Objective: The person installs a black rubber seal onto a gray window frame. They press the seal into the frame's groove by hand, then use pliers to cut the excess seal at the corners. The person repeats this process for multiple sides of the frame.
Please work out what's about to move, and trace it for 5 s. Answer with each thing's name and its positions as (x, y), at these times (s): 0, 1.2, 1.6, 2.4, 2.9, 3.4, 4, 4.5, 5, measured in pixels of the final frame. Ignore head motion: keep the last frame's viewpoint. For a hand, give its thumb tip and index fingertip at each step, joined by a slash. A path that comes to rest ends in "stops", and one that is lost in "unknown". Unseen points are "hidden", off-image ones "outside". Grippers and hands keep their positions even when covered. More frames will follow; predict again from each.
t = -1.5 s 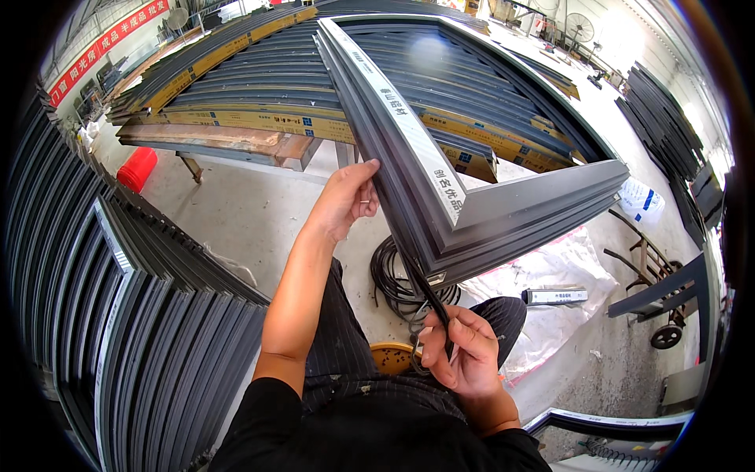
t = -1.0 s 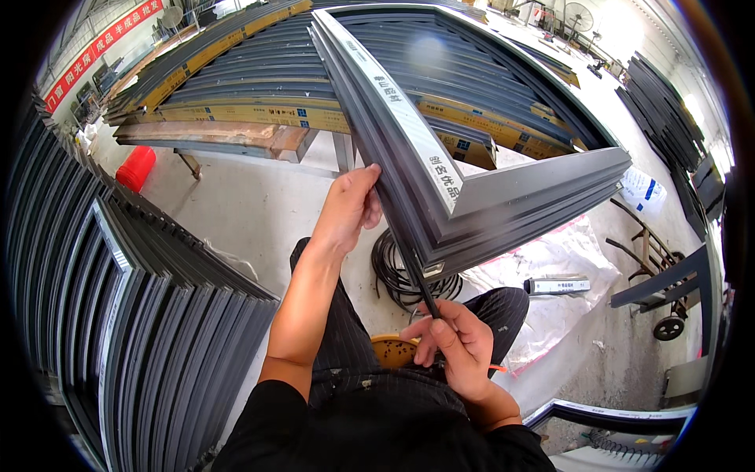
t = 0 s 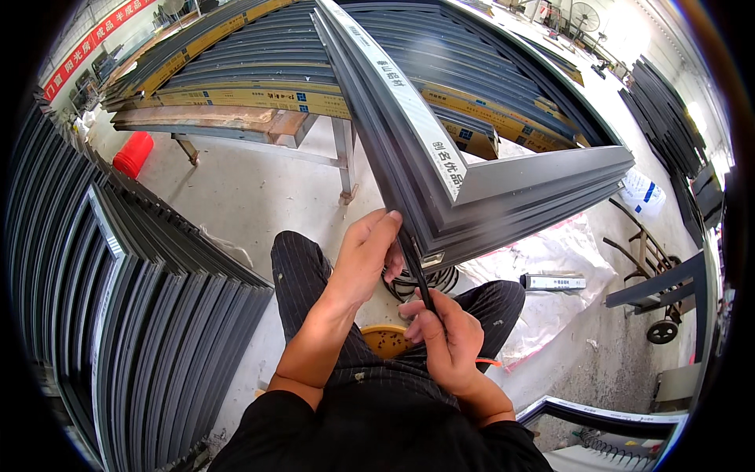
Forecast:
black rubber seal strip: (420, 281) (401, 276) (397, 274) (406, 270) (395, 262) (384, 257) (388, 250) (387, 253) (396, 271)
orange-handled pliers: (487, 361) (487, 361) (487, 361) (457, 354) (466, 362) (411, 301) (395, 291) (401, 291) (434, 378)
left hand: (392, 211)/(404, 236) (398, 286)/(416, 289) (390, 284)/(411, 280) (400, 281)/(404, 288) (378, 279)/(385, 279) (367, 276)/(365, 268) (357, 272)/(360, 255) (357, 269)/(361, 258) (380, 289)/(395, 280)
right hand: (425, 313)/(422, 290) outside outside (453, 364)/(456, 338) (471, 374)/(471, 349) (409, 323)/(404, 296) (402, 315)/(395, 264) (409, 307)/(406, 270) (428, 391)/(437, 374)

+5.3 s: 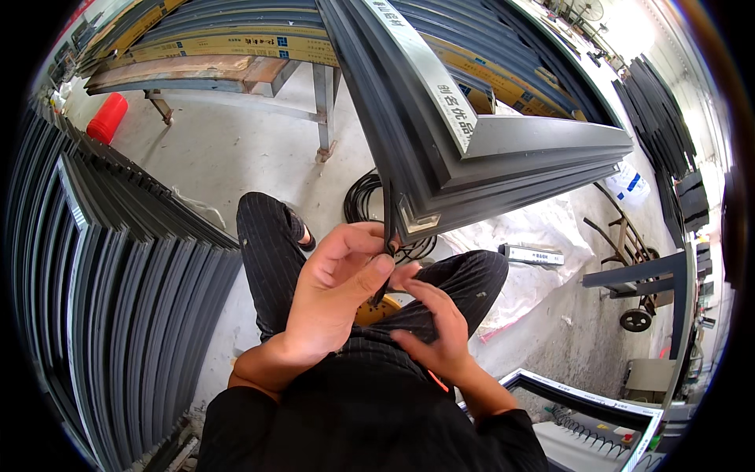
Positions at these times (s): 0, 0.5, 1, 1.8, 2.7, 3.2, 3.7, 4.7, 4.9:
gray window frame: (466, 120) (466, 120) (466, 120) (466, 120) (466, 120) (470, 110) (382, 75) (320, 66) (320, 66)
black rubber seal strip: (388, 236) (430, 262) (422, 263) (442, 253) (445, 229) (462, 223) (395, 197) (355, 144) (362, 146)
left hand: (385, 262)/(387, 250) (379, 195)/(395, 199) (401, 178)/(410, 193) (410, 208)/(412, 232) (428, 226)/(429, 245) (444, 220)/(439, 256) (182, 142)/(193, 182) (180, 113)/(190, 139) (194, 110)/(205, 140)
right hand: (394, 332)/(412, 290) (441, 297)/(452, 284) (447, 301)/(426, 302) (468, 273)/(479, 252) (467, 239)/(469, 221) (482, 233)/(486, 210) (566, 246)/(576, 227) (541, 175)/(547, 162) (544, 171)/(548, 165)

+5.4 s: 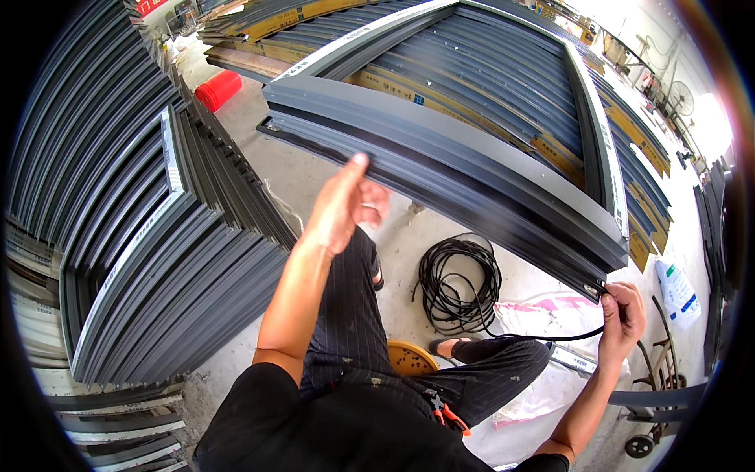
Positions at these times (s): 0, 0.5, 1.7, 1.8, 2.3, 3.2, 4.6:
black rubber seal strip: (472, 227) (479, 227) (478, 233) (477, 230) (497, 239) (517, 253) (563, 283)
left hand: (362, 157)/(384, 192) (416, 181)/(435, 213) (407, 191)/(406, 174) (402, 184)/(401, 178) (436, 209)/(437, 202) (451, 219)/(454, 210) (528, 276)/(539, 268)
right hand: (604, 297)/(610, 292) (601, 295)/(608, 291) (567, 290)/(574, 279) (564, 292)/(571, 280) (563, 291)/(570, 279) (567, 292)/(571, 291) (560, 299)/(574, 291)

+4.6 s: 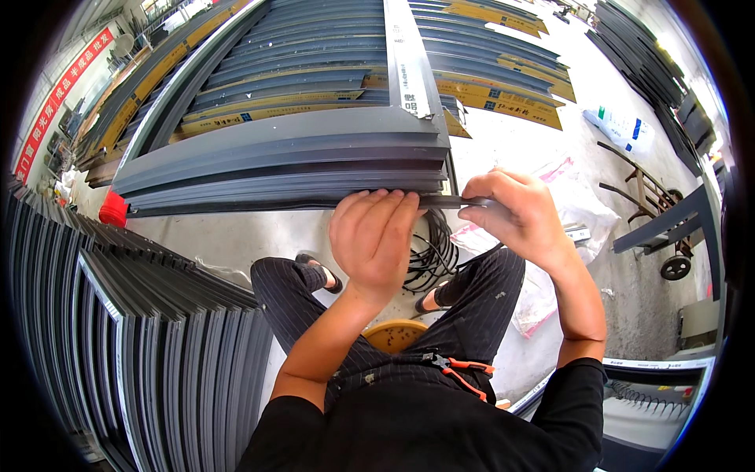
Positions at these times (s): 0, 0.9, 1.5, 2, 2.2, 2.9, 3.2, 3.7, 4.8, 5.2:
gray window frame: (301, 124) (301, 124) (301, 124) (293, 102) (297, 145) (291, 128) (276, 135) (274, 135) (275, 160) (275, 160)
black rubber seal strip: (440, 202) (402, 204) (465, 247) (465, 247) (465, 247) (265, 329) (250, 326) (243, 312) (248, 295) (255, 293)
orange-handled pliers: (455, 369) (455, 369) (455, 369) (455, 369) (455, 369) (455, 369) (455, 369) (455, 369) (443, 360) (451, 359)
left hand: (420, 211)/(419, 199) (345, 208)/(343, 201) (266, 248)/(265, 225) (217, 222)/(238, 191) (194, 271)/(213, 231) (257, 312)/(283, 303) (260, 316)/(274, 321) (261, 311)/(268, 320) stops
right hand: (466, 213)/(475, 197) (469, 215)/(476, 202) (467, 102)/(465, 92) (360, 110)/(384, 117) (335, 198)/(371, 200) (244, 144)/(289, 153) (237, 152)/(283, 159) (250, 155)/(277, 147) (445, 369)/(445, 349) (457, 375)/(464, 356)

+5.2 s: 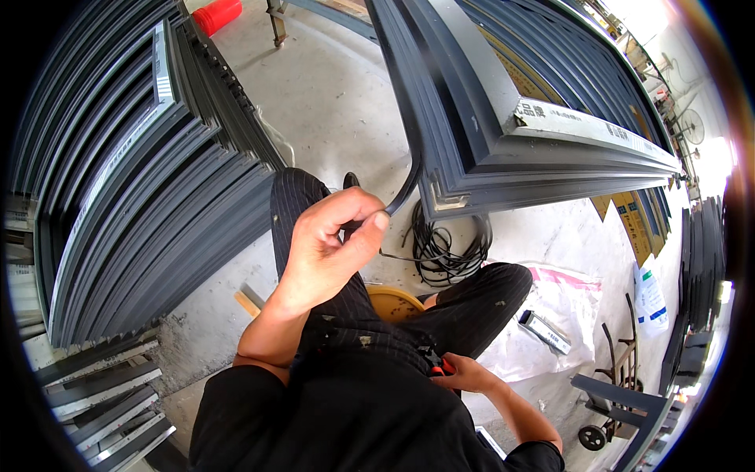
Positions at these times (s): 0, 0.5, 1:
orange-handled pliers: (440, 365) (455, 301) (419, 250)
right hand: (432, 381)/(444, 368) (445, 329)/(440, 299) (414, 274)/(418, 219)

